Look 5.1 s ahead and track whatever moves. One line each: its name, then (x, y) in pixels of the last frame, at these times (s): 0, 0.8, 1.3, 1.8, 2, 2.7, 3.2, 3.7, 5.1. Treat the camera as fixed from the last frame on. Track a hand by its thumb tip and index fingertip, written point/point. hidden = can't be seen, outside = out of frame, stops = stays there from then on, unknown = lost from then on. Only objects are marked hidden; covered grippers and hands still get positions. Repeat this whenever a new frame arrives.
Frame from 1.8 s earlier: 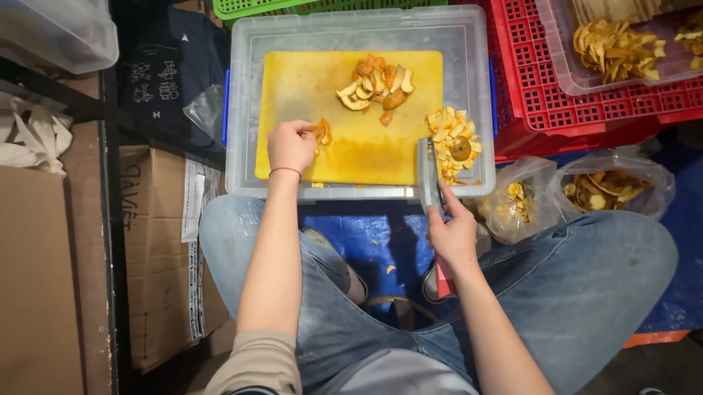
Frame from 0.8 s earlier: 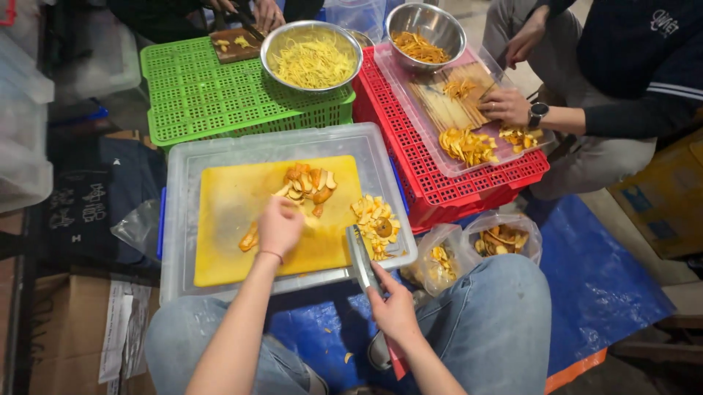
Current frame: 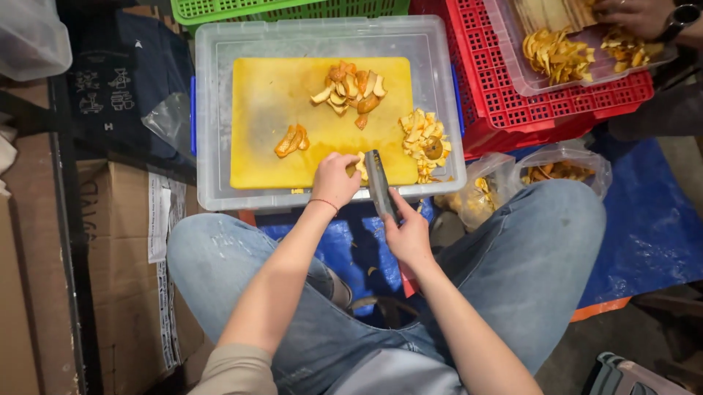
cleaver with red handle: (383, 200) (379, 198) (376, 191) (373, 188) (374, 196) (438, 193) (394, 197) (390, 200) (386, 199)
left hand: (359, 173)/(359, 161) (358, 173)/(357, 162) (357, 173)/(356, 162) (358, 171)/(356, 161) (358, 171)/(358, 162) (367, 156)/(364, 136) (368, 179)/(366, 165) (357, 174)/(359, 168) (363, 176)/(341, 155)
right hand: (387, 216)/(392, 189) (380, 217)/(388, 189) (375, 206)/(383, 180) (375, 204)/(379, 178) (377, 216)/(379, 187) (440, 210)/(449, 184) (405, 218)/(405, 189) (401, 216)/(400, 192) (393, 217)/(391, 190)

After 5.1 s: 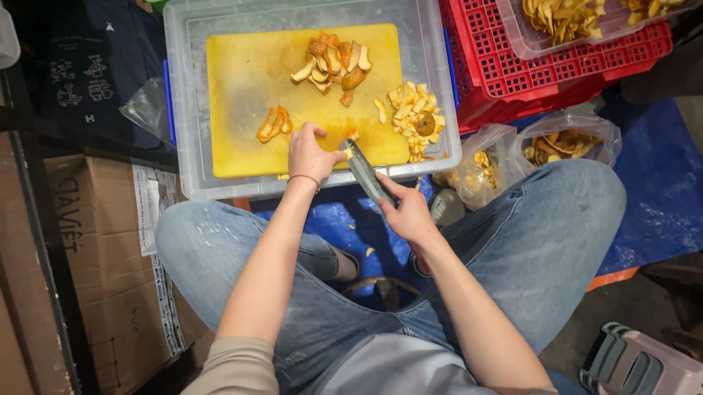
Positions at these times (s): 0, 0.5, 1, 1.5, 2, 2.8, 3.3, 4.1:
cleaver with red handle: (371, 182) (387, 179) (409, 180) (392, 149) (395, 151) (395, 146) (404, 168) (376, 178)
orange citrus peel piece: (348, 145) (362, 133) (353, 140) (344, 146) (263, 118) hidden hidden (270, 124)
long pale citrus peel strip: (301, 72) (301, 72) (301, 72) (301, 72) (301, 72) (302, 71) (302, 69) (354, 145)
left hand: (348, 158)/(323, 137) (369, 136)/(367, 127) (356, 131)/(347, 108) (341, 148)/(335, 129) (259, 121)/(250, 100) (292, 73)/(276, 68) (293, 77)/(279, 70) (353, 158)/(344, 146)
right hand: (379, 201)/(376, 172) (398, 201)/(396, 170) (417, 204)/(418, 171) (398, 174)/(400, 143) (402, 179)/(404, 145) (405, 173)/(400, 143) (415, 197)/(414, 165) (386, 201)/(387, 174)

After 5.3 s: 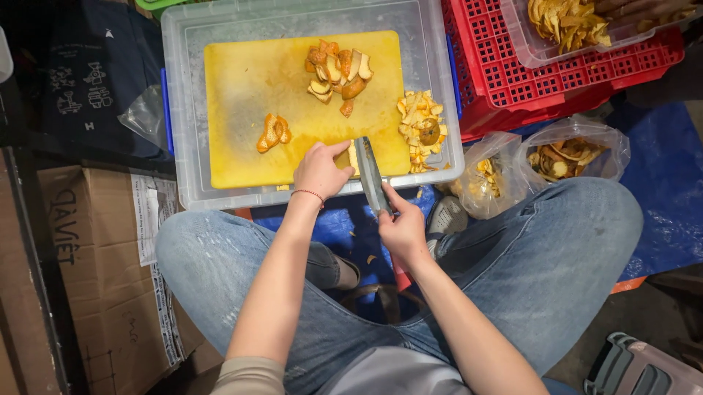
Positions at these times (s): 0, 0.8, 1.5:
right hand: (383, 213)/(384, 185) (376, 212)/(378, 183) (375, 207)/(372, 176)

